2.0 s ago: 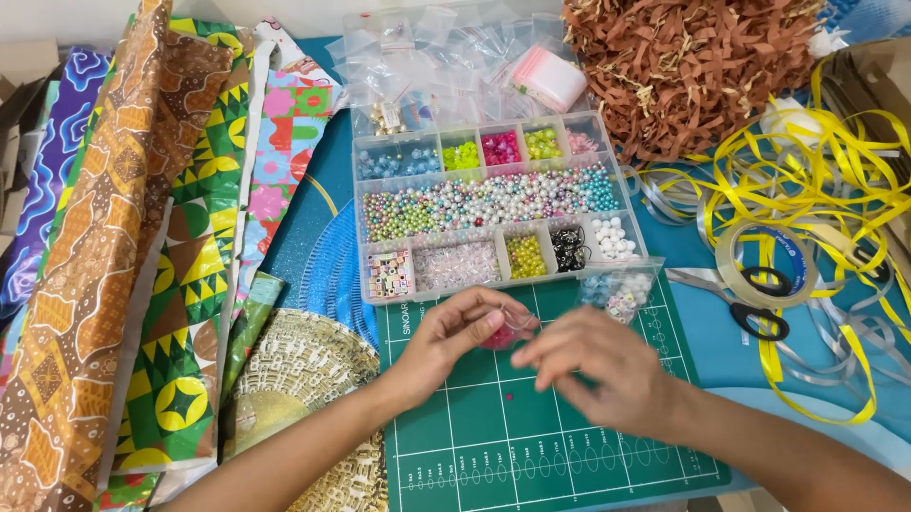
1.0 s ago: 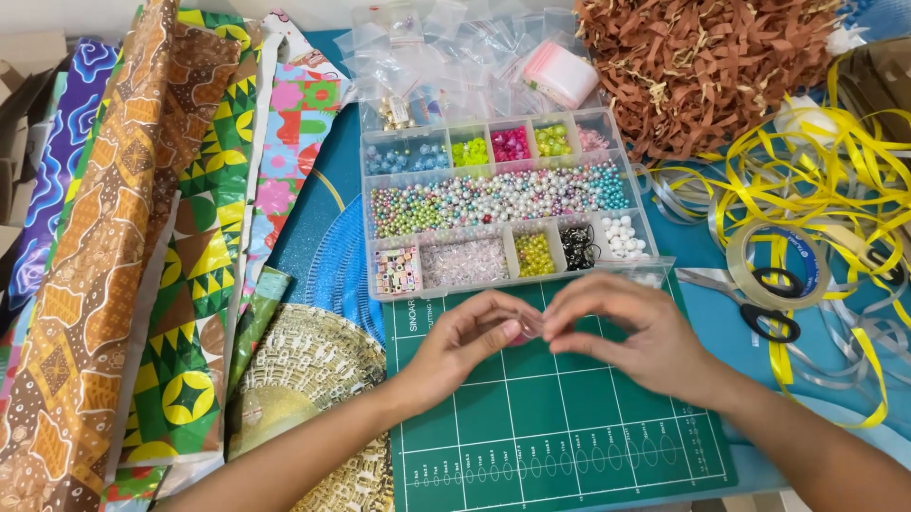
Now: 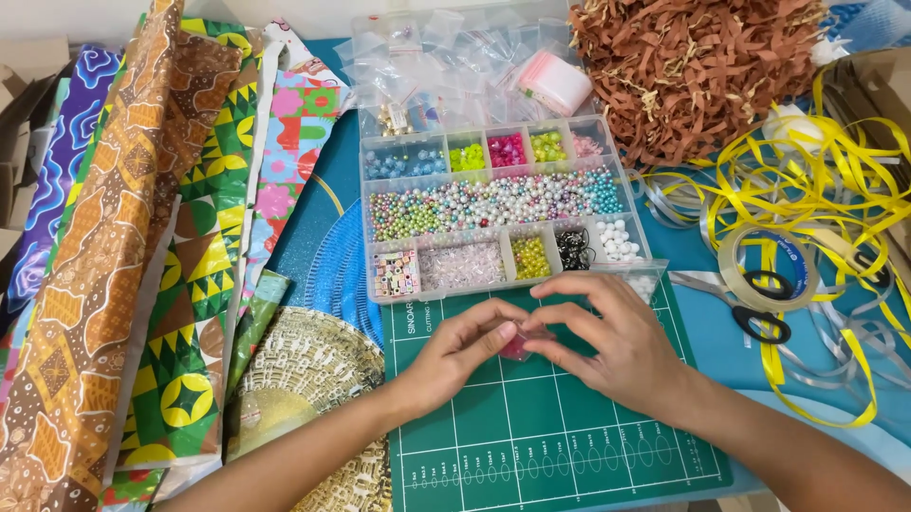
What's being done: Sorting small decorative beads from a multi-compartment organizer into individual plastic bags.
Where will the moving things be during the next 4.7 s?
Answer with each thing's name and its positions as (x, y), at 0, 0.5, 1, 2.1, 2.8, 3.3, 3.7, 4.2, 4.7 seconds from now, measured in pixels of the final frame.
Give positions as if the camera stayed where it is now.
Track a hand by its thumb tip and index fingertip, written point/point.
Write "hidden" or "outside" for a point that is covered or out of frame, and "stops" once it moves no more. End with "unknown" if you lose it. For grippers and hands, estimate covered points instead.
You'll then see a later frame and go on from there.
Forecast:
small zip bag of pink beads: (518, 343) (636, 303) (600, 306) (596, 312) stops
small clear zip bag for black clasp: hidden hidden hidden hidden hidden hidden hidden (510, 73) (549, 338)
left hand: (516, 326)/(540, 320) (527, 345)/(543, 310) (548, 388)/(567, 378) (494, 313)/(518, 303) (473, 107)/(480, 60) (472, 112)/(474, 76) (483, 101)/(476, 56) (536, 102)/(537, 57) (554, 358)/(570, 321)
right hand: (530, 339)/(530, 324) (661, 294)/(647, 273) (604, 291)/(611, 281) (490, 413)/(537, 414) (490, 412)/(524, 411) (496, 426)/(516, 407) (491, 413)/(517, 406) (491, 424)/(533, 421) (603, 250)/(579, 255)

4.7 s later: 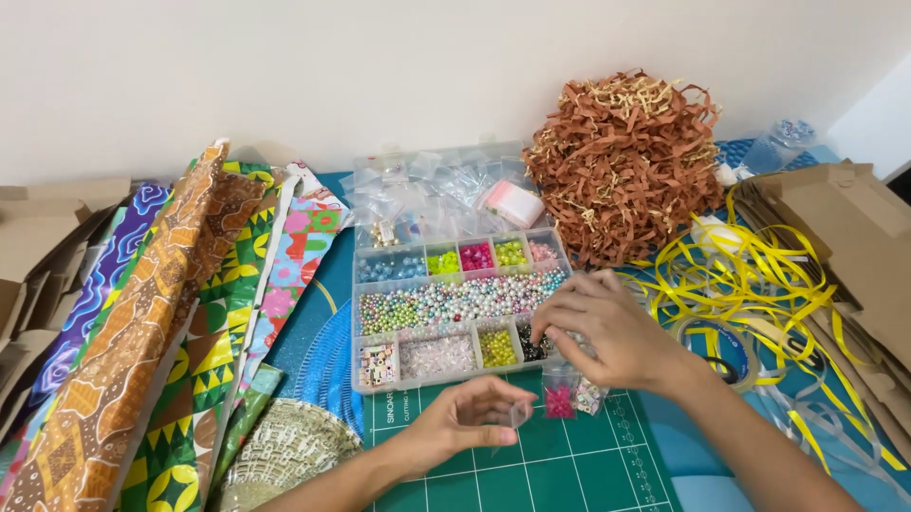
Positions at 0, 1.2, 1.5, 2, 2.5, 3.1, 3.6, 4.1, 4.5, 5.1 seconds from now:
black cord loop with clasp: hidden hidden hidden hidden hidden hidden (536, 322) (543, 340) (509, 396) (511, 413)
right hand: (550, 335)/(534, 341) (538, 355)/(536, 358) (562, 326)/(528, 328) (563, 318)/(554, 299) (550, 331)/(536, 317) (542, 342)/(527, 349) (553, 329)/(547, 318) (556, 351)/(544, 335) (530, 402)/(521, 376) (526, 393)/(516, 382)

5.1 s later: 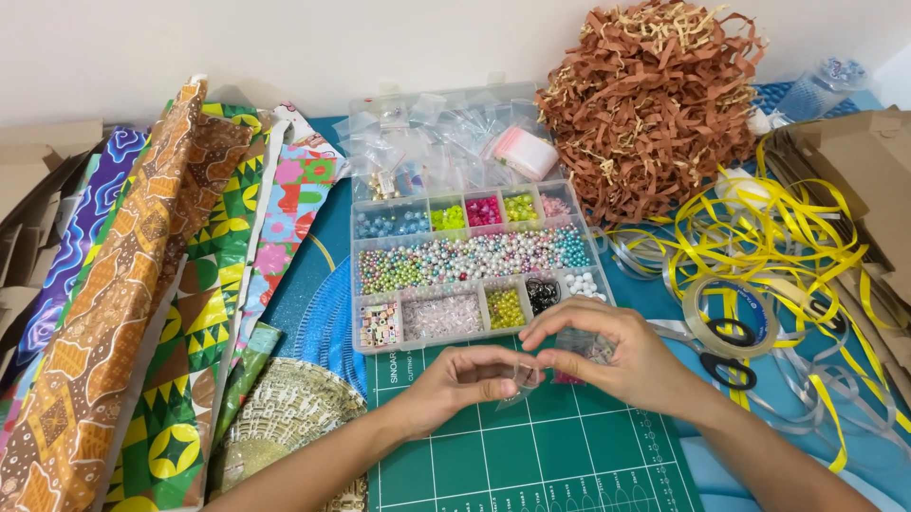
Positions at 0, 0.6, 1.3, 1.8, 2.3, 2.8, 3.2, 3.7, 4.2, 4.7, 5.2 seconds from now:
small clear zip bag for black clasp: (520, 383) (561, 369) (601, 361) stops
small clear zip bag for yellow beads: hidden hidden hidden hidden hidden hidden (444, 130) (503, 368) (494, 381) stops
black cord loop with clasp: (522, 378) (560, 384) (600, 375) stops
left hand: (513, 387)/(537, 364) (505, 360)/(539, 343) (506, 363)/(534, 356) (498, 361)/(489, 396) (428, 164)/(431, 159) (446, 169)/(443, 141) (458, 153)/(455, 118) (508, 382)/(519, 335) (493, 383)/(510, 350) (494, 398)/(513, 371) (496, 395)/(519, 374)
right hand: (539, 359)/(528, 347) (578, 357)/(573, 358) (597, 349)/(599, 342) (526, 413)/(531, 405) (472, 504)/(423, 460) (481, 498)/(430, 460) (487, 500)/(440, 459) (476, 502)/(446, 474) (490, 497)/(470, 477) (506, 403)/(508, 382) (495, 404)/(486, 385)

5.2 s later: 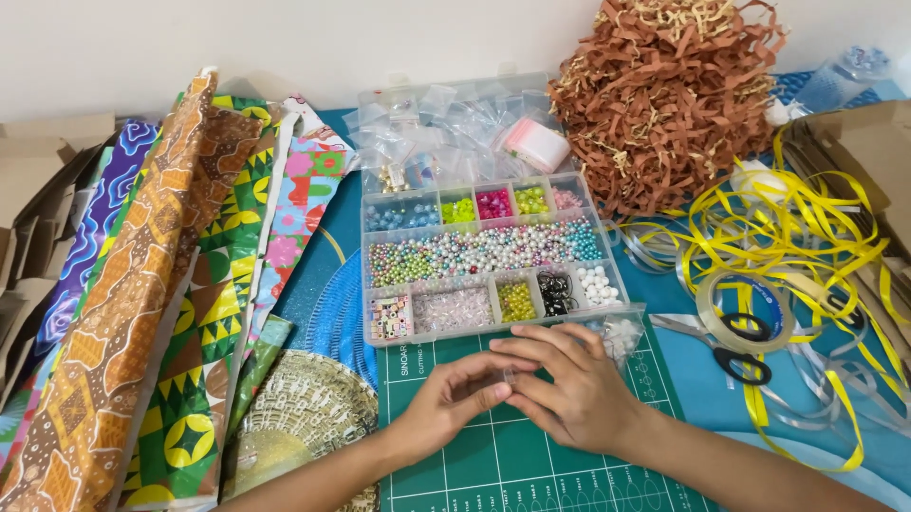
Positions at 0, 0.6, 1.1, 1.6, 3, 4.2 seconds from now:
small clear zip bag for yellow beads: (507, 380) (510, 378) (519, 396) (497, 372) (492, 372) (472, 353)
pinch of yellow beads: hidden hidden hidden (511, 295) (513, 299) (533, 372)
left hand: (508, 387)/(532, 367) (508, 393)/(529, 379) (515, 402)/(538, 386) (489, 363)/(521, 346) (487, 361)/(521, 347) (468, 342)/(504, 332)
right hand: (507, 397)/(498, 378) (517, 402)/(515, 386) (636, 240)/(630, 237) (524, 293)/(508, 286) (522, 305)/(512, 294) (557, 393)/(531, 368)

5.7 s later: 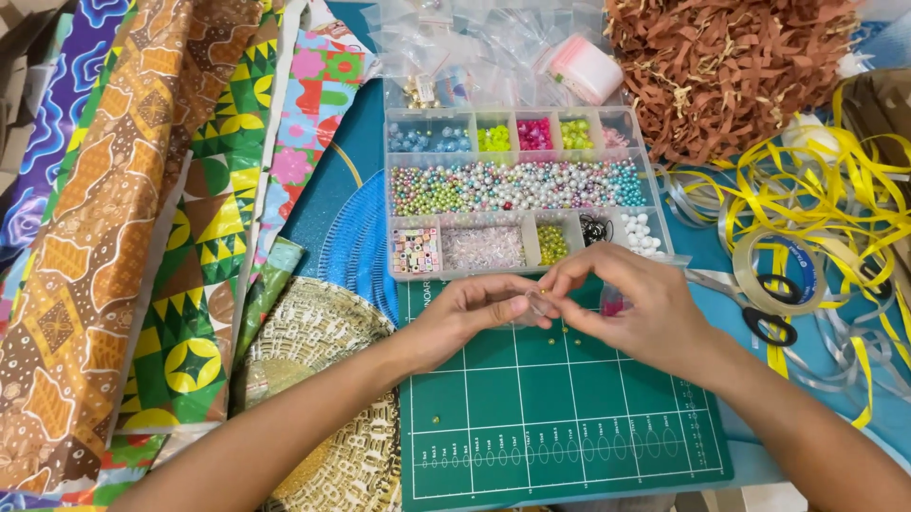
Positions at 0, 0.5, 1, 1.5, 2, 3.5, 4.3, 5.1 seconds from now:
small clear zip bag for yellow beads: (534, 309) (521, 306) (522, 302) (561, 344) (551, 343) (540, 325) (547, 340) (540, 326)
pinch of yellow beads: (539, 296) (544, 315) (549, 335) (554, 355) (544, 354) (535, 340) (540, 351) (537, 338)
single yellow bead: (436, 420) (468, 423) (497, 426) (583, 335) hidden hidden hidden hidden
single yellow bead: (551, 341) (551, 341) (551, 341) (551, 341) (551, 341) (551, 341) (551, 341) (535, 375)
left hand: (531, 301)/(557, 294) (517, 296)/(552, 290) (519, 292)/(554, 286) (551, 342)/(581, 332) (548, 338)/(578, 328) (534, 308)/(566, 306) (544, 325)/(572, 317) (532, 312)/(566, 304)
right hand: (556, 295)/(558, 293) (469, 468)/(425, 461) (518, 463)/(494, 435) (602, 343)/(615, 331) (589, 341)/(591, 326) (594, 328)/(580, 298) (579, 340)/(584, 315) (543, 395)/(539, 391)

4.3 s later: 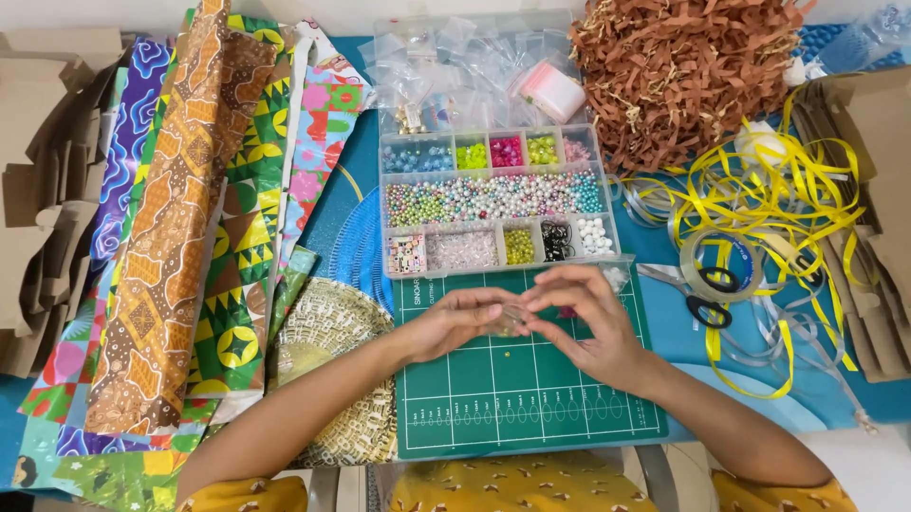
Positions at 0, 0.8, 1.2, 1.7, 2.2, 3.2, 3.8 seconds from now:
small clear zip bag for yellow beads: (508, 321) (501, 310) (512, 317) (493, 306) (492, 303) (485, 290) (504, 307)
pinch of yellow beads: (503, 330) (498, 320) (505, 327) (490, 317) (489, 315) (481, 301) (501, 315)
single yellow bead: (507, 354) (505, 349) (533, 304) hidden hidden hidden hidden
left hand: (504, 309)/(529, 303) (493, 300)/(522, 292) (505, 310)/(531, 304) (485, 284)/(519, 279) (484, 285)/(517, 282) (475, 276)/(511, 271) (504, 315)/(525, 294)
right hand: (528, 321)/(530, 302) (508, 365)/(505, 361) (539, 306)/(534, 304) (532, 310)/(533, 296) (509, 331)/(516, 309) (501, 328)/(496, 323) (526, 299)/(516, 291)

